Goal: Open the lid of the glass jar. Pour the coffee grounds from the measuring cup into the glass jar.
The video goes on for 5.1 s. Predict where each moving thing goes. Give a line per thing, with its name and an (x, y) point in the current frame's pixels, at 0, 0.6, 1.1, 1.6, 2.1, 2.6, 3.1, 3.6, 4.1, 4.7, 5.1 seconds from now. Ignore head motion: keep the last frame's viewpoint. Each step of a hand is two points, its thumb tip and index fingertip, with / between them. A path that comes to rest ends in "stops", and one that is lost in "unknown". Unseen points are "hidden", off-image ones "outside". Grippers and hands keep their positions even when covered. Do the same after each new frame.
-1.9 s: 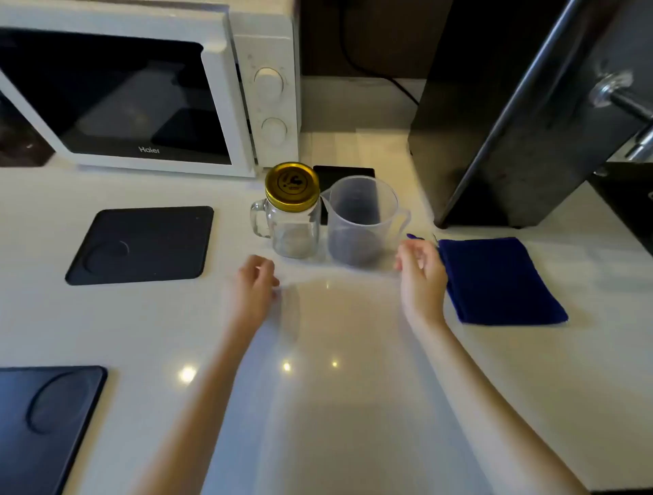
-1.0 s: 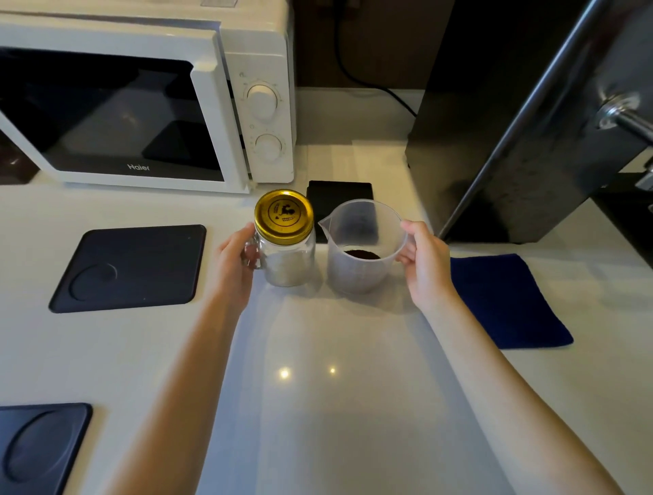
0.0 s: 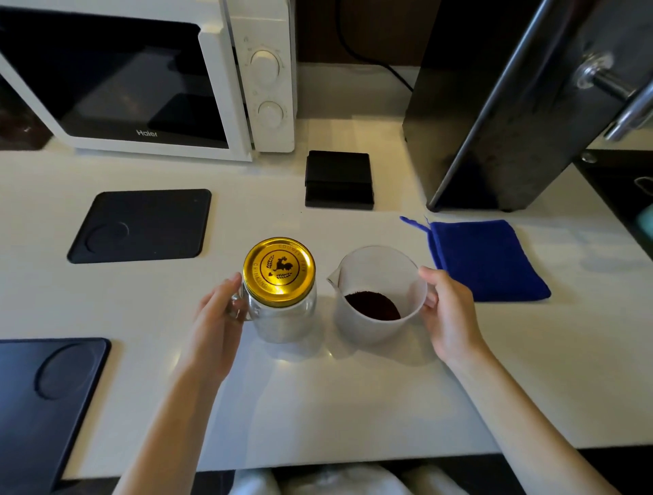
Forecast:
glass jar with handle: (283, 314) (281, 300) (281, 300) (281, 300) (281, 300) (281, 300) (281, 300) (280, 297) (295, 292) (318, 282) (326, 273)
gold metal jar lid: (279, 270) (280, 273) (280, 275) (312, 215) (320, 251) (311, 242) stops
translucent plastic measuring cup: (377, 294) (375, 295) (375, 295) (375, 295) (375, 295) (375, 295) (375, 295) (376, 297) (388, 271) (386, 208) (374, 199)
left hand: (240, 275)/(266, 281) (248, 276)/(265, 289) (240, 326)/(236, 289) (250, 326)/(248, 294) (251, 324)/(248, 299) (251, 325)/(247, 296) (242, 326)/(241, 298) (241, 274)/(251, 292) (256, 264)/(250, 298) (303, 242)/(270, 284) (313, 238)/(290, 279)
right hand: (416, 272)/(427, 301) (402, 245)/(400, 249) (268, 319)/(254, 237) (311, 240)/(295, 195) (329, 271)/(308, 229) (351, 221)/(345, 215) (419, 271)/(405, 278) (416, 267)/(422, 298) (429, 234)/(439, 263) (368, 154)/(402, 185) (344, 166)/(392, 178)

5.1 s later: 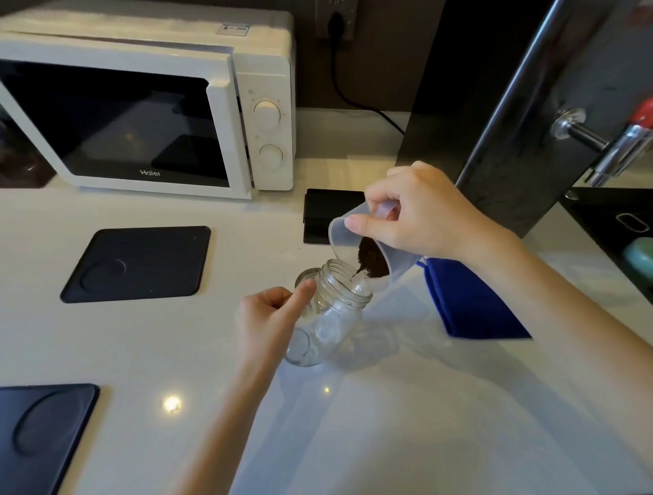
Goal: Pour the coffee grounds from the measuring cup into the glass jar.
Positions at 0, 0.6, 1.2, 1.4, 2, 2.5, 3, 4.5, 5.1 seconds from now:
translucent plastic measuring cup: (375, 245) (371, 243) (370, 244) (367, 244) (360, 242) (358, 241) (357, 242) (351, 243) (349, 243)
left hand: (313, 278)/(290, 319) (315, 273)/(287, 316) (315, 271)/(291, 314) (314, 270)/(293, 312) (314, 270)/(296, 310) stops
right hand: (344, 211)/(391, 223) (340, 207)/(389, 217) (336, 208)/(383, 218) (335, 208)/(382, 218) (329, 210)/(373, 216) (328, 211)/(373, 217) (325, 215)/(368, 222) (322, 219)/(364, 224) (320, 221)/(361, 224)

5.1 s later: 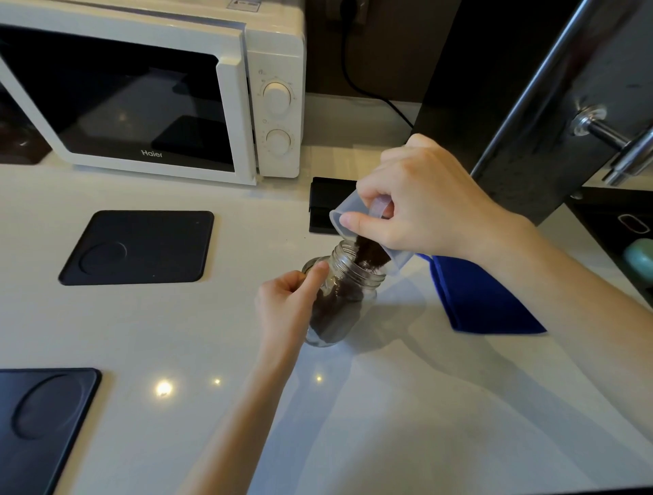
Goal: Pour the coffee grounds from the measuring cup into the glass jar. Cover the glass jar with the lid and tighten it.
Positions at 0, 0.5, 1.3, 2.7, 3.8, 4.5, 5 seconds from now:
glass jar with handle: (342, 294) (341, 294) (341, 294) (327, 300) (316, 303) stops
translucent plastic measuring cup: (373, 233) (372, 233) (369, 224) (398, 234) (394, 287) (404, 263) (404, 263)
left hand: (325, 260)/(309, 302) (324, 262)/(305, 305) (326, 261)/(305, 302) (300, 270)/(281, 312) (263, 283)/(292, 294) (278, 353)/(265, 314) (277, 354)/(265, 319)
right hand: (339, 209)/(381, 214) (338, 210)/(378, 216) (336, 212)/(381, 214) (434, 186)/(429, 220) (435, 261)/(439, 284) (299, 265)/(321, 262) (304, 262)/(319, 247)

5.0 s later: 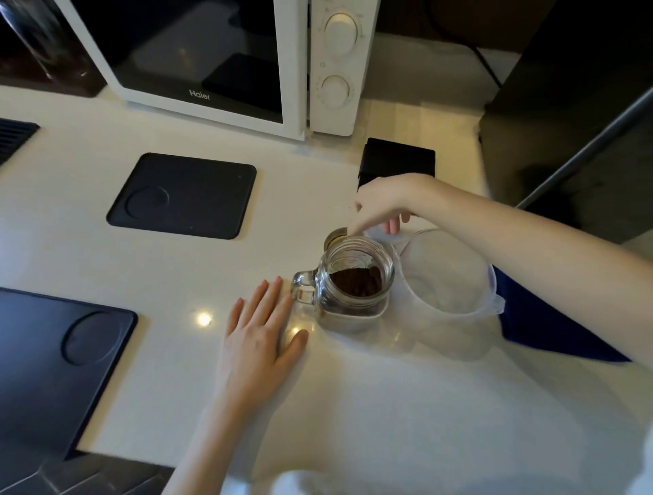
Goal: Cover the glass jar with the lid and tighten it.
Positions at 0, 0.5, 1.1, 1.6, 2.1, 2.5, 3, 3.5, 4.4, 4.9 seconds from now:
glass jar with handle: (354, 285) (354, 285) (354, 285) (354, 285) (346, 294) (347, 296) (345, 295) (347, 296) (346, 297) (342, 260)
gold metal jar lid: (338, 240) (346, 216) (356, 186) (367, 262) (357, 262) (357, 265) (355, 265) (357, 265) (357, 265) (353, 233)
left hand: (304, 330)/(296, 290) (304, 330)/(295, 287) (312, 326)/(294, 274) (363, 325)/(343, 243) (355, 319)/(338, 248) (359, 313)/(338, 246) (358, 316)/(340, 246) (360, 314)/(341, 246) (358, 315)/(343, 247) (359, 284)/(346, 222)
right hand: (345, 237)/(364, 220) (325, 251)/(349, 244) (346, 182)/(341, 164) (364, 298)/(360, 232) (346, 301)/(363, 217) (336, 310)/(344, 219) (335, 304)/(331, 229) (350, 302)/(344, 237) (333, 298)/(358, 242) (329, 264)/(356, 207)

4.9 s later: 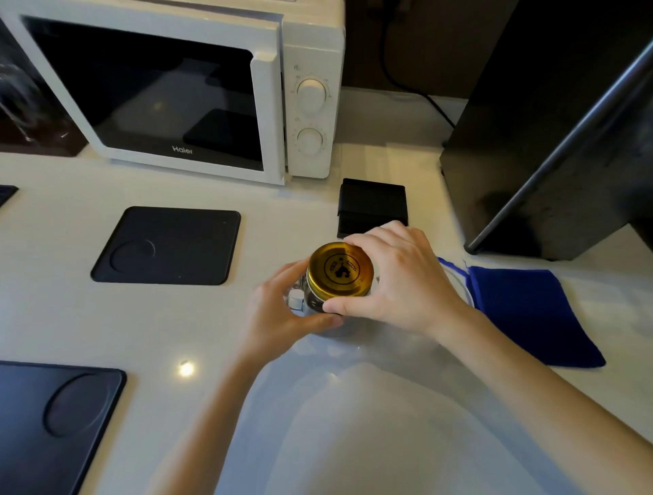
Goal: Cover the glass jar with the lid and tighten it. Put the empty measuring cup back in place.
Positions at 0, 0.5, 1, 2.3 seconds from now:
glass jar with handle: (332, 296) (337, 244) stops
gold metal jar lid: (340, 270) (344, 210) stops
translucent plastic measuring cup: (454, 289) (454, 289) (454, 289) (443, 269)
left hand: (350, 318)/(332, 260) (342, 250)/(333, 210) (347, 245)/(316, 190) (331, 328)/(318, 291)
right hand: (320, 302)/(340, 246) (324, 233)/(343, 190) (329, 227)/(353, 171) (472, 249)/(479, 271)

